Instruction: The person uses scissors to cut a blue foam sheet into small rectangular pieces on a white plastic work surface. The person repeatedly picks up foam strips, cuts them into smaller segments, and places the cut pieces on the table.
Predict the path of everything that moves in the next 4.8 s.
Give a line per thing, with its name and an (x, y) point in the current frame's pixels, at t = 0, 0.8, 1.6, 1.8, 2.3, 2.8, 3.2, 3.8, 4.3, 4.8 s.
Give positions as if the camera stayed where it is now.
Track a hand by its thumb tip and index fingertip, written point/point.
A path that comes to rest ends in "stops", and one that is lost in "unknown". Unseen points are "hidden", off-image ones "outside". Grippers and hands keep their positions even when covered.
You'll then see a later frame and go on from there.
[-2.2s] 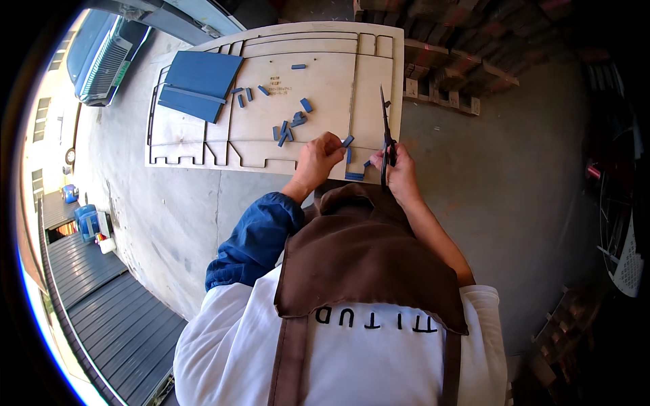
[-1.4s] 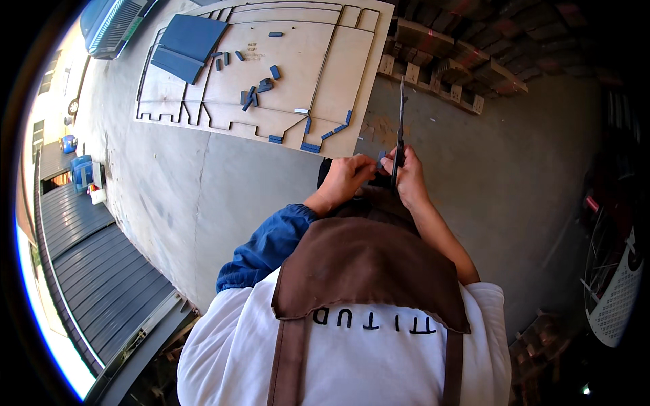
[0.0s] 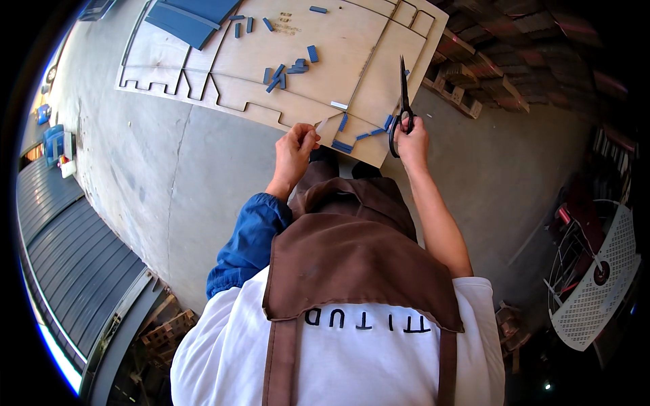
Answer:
black scissors: (404, 104) (403, 102) (412, 114) (407, 110) (409, 113) (410, 118) (377, 141) (399, 150) (389, 152) (385, 150)
small blue foam piece: (272, 85) (272, 85) (272, 85) (272, 85) (276, 75) (332, 109) (375, 159) (398, 166) (396, 171) (389, 169)
left hand: (313, 131)/(314, 132) (312, 132)/(313, 133) (388, 129)/(377, 115) (390, 126)/(378, 117) (289, 84)/(285, 79) (325, 116)/(325, 110) (368, 162)/(367, 162) (394, 171)/(392, 171) (393, 168)/(389, 169) (385, 169)/(384, 168)
right hand: (399, 125)/(403, 125) (394, 125)/(404, 124) (394, 124)/(401, 127) (393, 125)/(397, 127) (395, 124)/(402, 128) (391, 137)/(403, 137) (380, 173)/(390, 161) (404, 180)/(413, 168) (402, 177)/(408, 163) (396, 175)/(403, 166)

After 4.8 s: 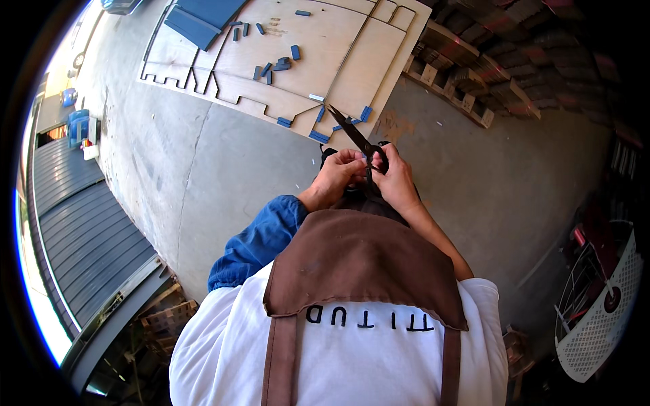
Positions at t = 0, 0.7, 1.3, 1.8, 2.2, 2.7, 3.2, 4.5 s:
black scissors: (361, 140) (382, 126) (441, 149) (442, 149) (438, 146) (389, 110) (382, 107) (374, 119)
small blue foam piece: (364, 158) (362, 153) (356, 127) stops
small white-backed blue foam piece: (316, 97) (316, 97) (316, 97) (316, 97) (316, 97) (316, 97) (316, 97) (346, 150)
left hand: (363, 160)/(362, 160) (360, 157)/(361, 157) (351, 132)/(352, 127) (352, 130)/(350, 126) (353, 129)/(352, 126) (345, 126)/(346, 118) (357, 131)/(355, 122) (339, 159)/(335, 153)
right hand: (373, 166)/(379, 157) (383, 153)/(390, 147) (434, 166)/(442, 167) (432, 166)/(442, 166) (429, 163)/(438, 163) (374, 127)/(389, 130) (364, 126)/(379, 127) (362, 146)/(375, 146)

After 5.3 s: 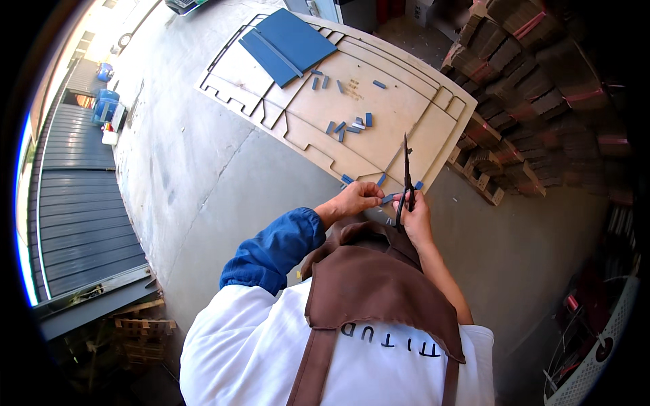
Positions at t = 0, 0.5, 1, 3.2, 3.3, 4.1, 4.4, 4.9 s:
black scissors: (407, 181) (419, 189) (421, 170) (412, 201) (410, 200) (407, 199) (407, 200) (421, 225)
long blue foam strip: (277, 52) (268, 50) (324, 67) (335, 218) (334, 217) (339, 210) stops
small white-backed blue foam piece: (387, 199) (358, 154) stops
left hand: (379, 202)/(381, 199) (304, 71)/(294, 75) (320, 104)/(320, 93) (369, 208)/(372, 202) (369, 208)/(373, 202) (383, 206)/(383, 200) (383, 204)/(384, 199) (386, 198)/(385, 195)
right hand: (396, 200)/(404, 198) (403, 200)/(411, 205) (402, 180)/(412, 184) (401, 214)/(407, 212) (401, 213)/(406, 212) (398, 212)/(403, 206) (398, 212)/(403, 208) (410, 229)/(414, 236)

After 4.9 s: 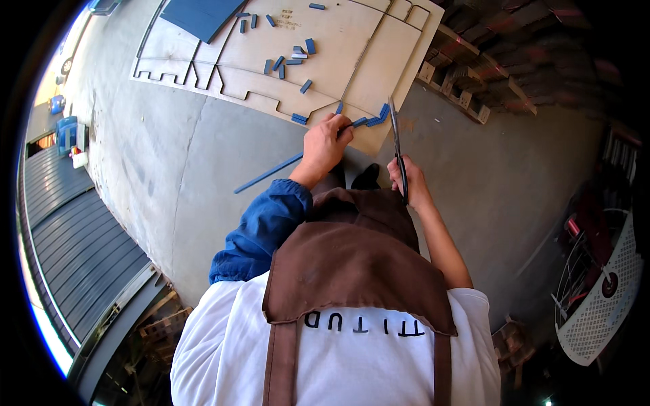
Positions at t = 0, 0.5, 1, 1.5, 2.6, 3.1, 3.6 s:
black scissors: (398, 154) (362, 121) (347, 62) (350, 52) (419, 139) (469, 154) (450, 144)
long blue foam strip: (301, 155) (314, 99) (297, 49) (296, 47) (259, 61) stops
short blue foam segment: hidden hidden hidden (340, 21) (416, 92) (435, 135) (423, 139)
left hand: (350, 129)/(349, 126) (337, 84)/(336, 89) (328, 20)/(330, 13) (339, 23)/(343, 22) (413, 99)/(416, 90) (426, 127)/(429, 129) (420, 132)/(419, 135)
right hand: (386, 161)/(392, 168) (353, 135)/(366, 141) (335, 66)/(354, 86) (337, 60)/(364, 72) (408, 150)/(415, 163) (431, 155)/(447, 156) (434, 154)/(447, 153)

